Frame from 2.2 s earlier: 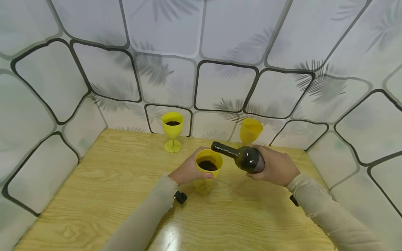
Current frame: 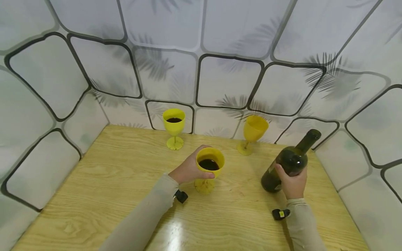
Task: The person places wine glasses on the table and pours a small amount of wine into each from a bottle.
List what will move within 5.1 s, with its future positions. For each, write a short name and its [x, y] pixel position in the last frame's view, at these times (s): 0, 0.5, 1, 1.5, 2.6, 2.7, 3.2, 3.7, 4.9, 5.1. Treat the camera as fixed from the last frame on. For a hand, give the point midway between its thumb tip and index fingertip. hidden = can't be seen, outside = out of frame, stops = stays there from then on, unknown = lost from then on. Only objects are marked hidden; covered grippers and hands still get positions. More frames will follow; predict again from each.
dark green wine bottle: [289, 162] [290, 163] [290, 163] [290, 163] [290, 163] [290, 163] [289, 163] [290, 163] [305, 161] [302, 161]
golden yellow plastic wine glass: [209, 168] [208, 168] [209, 168] [209, 169] [210, 168] [211, 168] [216, 158] [217, 146] [215, 129] [215, 129]
left hand: [216, 162] [216, 162] [215, 161] [215, 161] [213, 164] [214, 163] [218, 153] [219, 141] [215, 136] [235, 144]
right hand: [284, 158] [284, 161] [285, 161] [285, 161] [284, 161] [284, 161] [285, 161] [284, 160] [300, 156] [297, 157]

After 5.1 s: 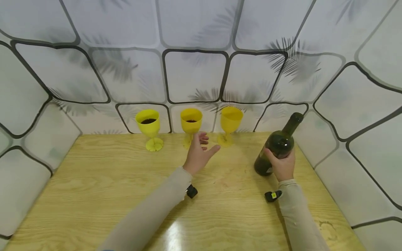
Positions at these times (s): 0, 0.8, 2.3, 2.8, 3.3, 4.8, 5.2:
dark green wine bottle: [277, 146] [275, 147] [252, 148] [250, 141] [250, 127] [250, 122] [248, 121]
golden yellow plastic wine glass: [230, 124] [230, 128] [198, 163] stops
left hand: [212, 138] [230, 124] [199, 158] stops
right hand: [272, 143] [271, 144] [248, 148] [246, 141] [246, 129] [242, 124] [240, 127]

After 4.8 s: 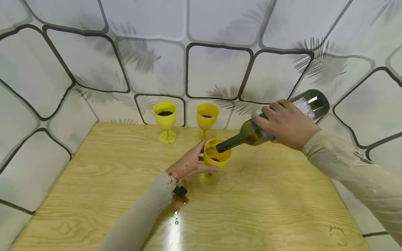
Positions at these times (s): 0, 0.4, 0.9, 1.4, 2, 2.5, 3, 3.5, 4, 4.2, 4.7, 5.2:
dark green wine bottle: [271, 123] [269, 122] [267, 121] [265, 121] [265, 122] [267, 123] [265, 130] [261, 130] [271, 121] [260, 120] [248, 119] [257, 121]
right hand: [263, 124] [260, 127] [257, 125] [255, 123] [255, 126] [257, 128] [258, 131] [260, 134] [266, 117] [257, 119] [244, 118] [254, 119]

